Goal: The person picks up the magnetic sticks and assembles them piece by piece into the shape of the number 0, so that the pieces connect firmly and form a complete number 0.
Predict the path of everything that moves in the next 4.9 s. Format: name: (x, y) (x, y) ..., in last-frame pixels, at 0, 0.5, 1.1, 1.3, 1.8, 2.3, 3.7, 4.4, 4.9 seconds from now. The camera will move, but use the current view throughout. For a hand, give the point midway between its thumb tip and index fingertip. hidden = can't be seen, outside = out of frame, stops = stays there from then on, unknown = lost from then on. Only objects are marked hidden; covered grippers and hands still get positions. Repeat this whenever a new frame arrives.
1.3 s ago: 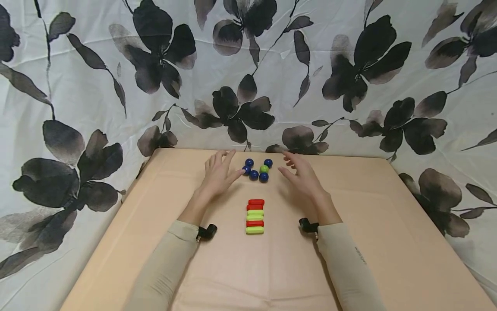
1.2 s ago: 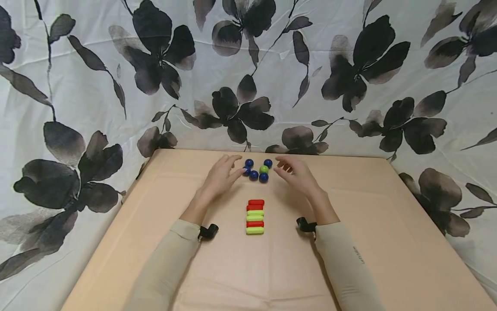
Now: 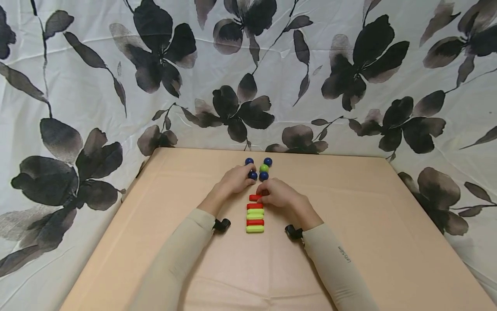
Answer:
blue magnetic ball: (253, 175) (243, 179) (245, 182) (246, 182) (246, 182) (245, 182) (244, 179) stops
red magnetic stick: (256, 198) (262, 179) (259, 181) (257, 181) (257, 182) (257, 183) (255, 180) stops
left hand: (254, 176) (244, 180) (246, 184) (246, 185) (247, 185) (246, 184) (245, 180) (244, 178) (240, 177)
right hand: (255, 200) (261, 183) (258, 184) (257, 184) (257, 185) (262, 172) (265, 178) stops

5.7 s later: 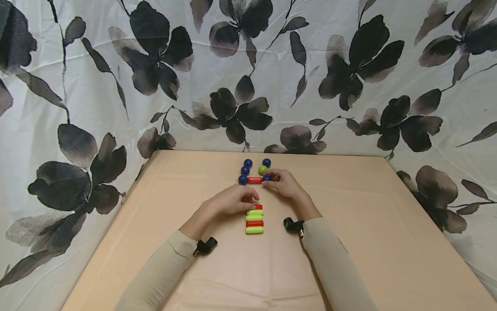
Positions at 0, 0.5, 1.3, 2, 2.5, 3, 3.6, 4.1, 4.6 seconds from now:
red magnetic stick: (255, 207) (250, 202) (242, 191) stops
left hand: (255, 205) (250, 204) (244, 188) (247, 189) (247, 189) (239, 177) stops
right hand: (261, 179) (261, 179) (261, 179) (261, 179) (261, 179) (261, 179) (260, 179) (267, 175) (254, 203)

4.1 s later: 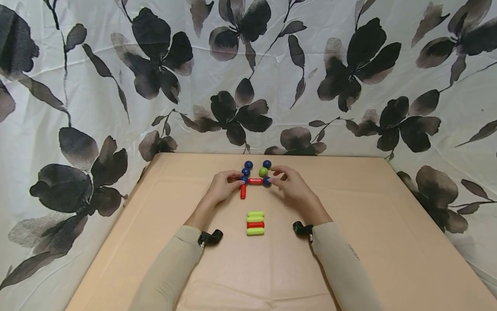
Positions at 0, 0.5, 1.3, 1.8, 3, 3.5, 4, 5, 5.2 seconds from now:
lime green magnetic stick: (256, 214) (256, 214) (254, 211) (254, 200) (269, 192) stops
left hand: (242, 179) (242, 179) (241, 180) (241, 180) (243, 179) (242, 179) (242, 179) (245, 170) (242, 165)
right hand: (268, 176) (255, 204) (252, 213) (249, 201) (263, 193) (264, 183) stops

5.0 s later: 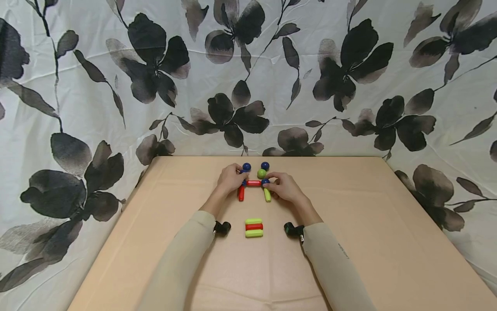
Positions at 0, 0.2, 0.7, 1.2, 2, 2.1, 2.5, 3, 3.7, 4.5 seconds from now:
blue magnetic ball: (241, 171) (240, 167) (233, 170) (237, 202) (242, 201) stops
left hand: (243, 171) (240, 166) (233, 169) (240, 198) (244, 204) (245, 204) (246, 204) (246, 202) (245, 187) (242, 180)
right hand: (262, 183) (262, 183) (262, 183) (262, 183) (262, 183) (262, 183) (262, 183) (262, 183) (262, 182) (264, 173)

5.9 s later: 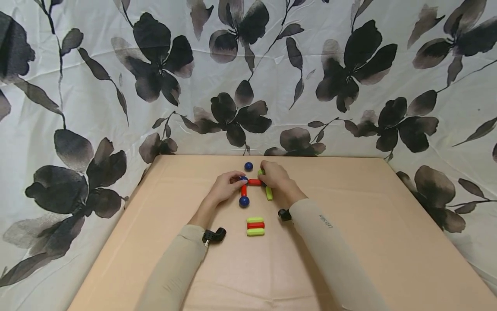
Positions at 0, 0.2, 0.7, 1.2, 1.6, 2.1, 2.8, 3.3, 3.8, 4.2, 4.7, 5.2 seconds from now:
lime green magnetic ball: (262, 173) (264, 168) (270, 188) (274, 197) (273, 202) (271, 201) stops
lime green magnetic stick: (256, 220) (256, 220) (256, 220) (256, 220) (256, 220) (256, 220) (256, 220) (256, 220) (256, 220) (253, 213) (256, 200) (269, 206)
right hand: (259, 173) (260, 168) (265, 186) (267, 197) (264, 202) (263, 202) (262, 201) (260, 190) (252, 215) (249, 215) (250, 209) (262, 207)

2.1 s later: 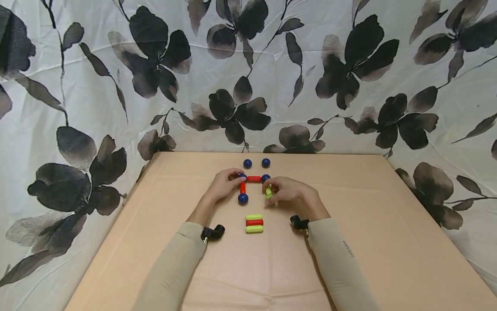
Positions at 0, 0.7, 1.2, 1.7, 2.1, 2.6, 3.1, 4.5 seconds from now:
lime green magnetic stick: (254, 217) (254, 217) (254, 217) (254, 217) (252, 211) (255, 198) (268, 204) (269, 217)
right hand: (262, 199) (261, 199) (259, 188) (251, 213) (248, 213) (249, 207) (260, 205) (262, 219)

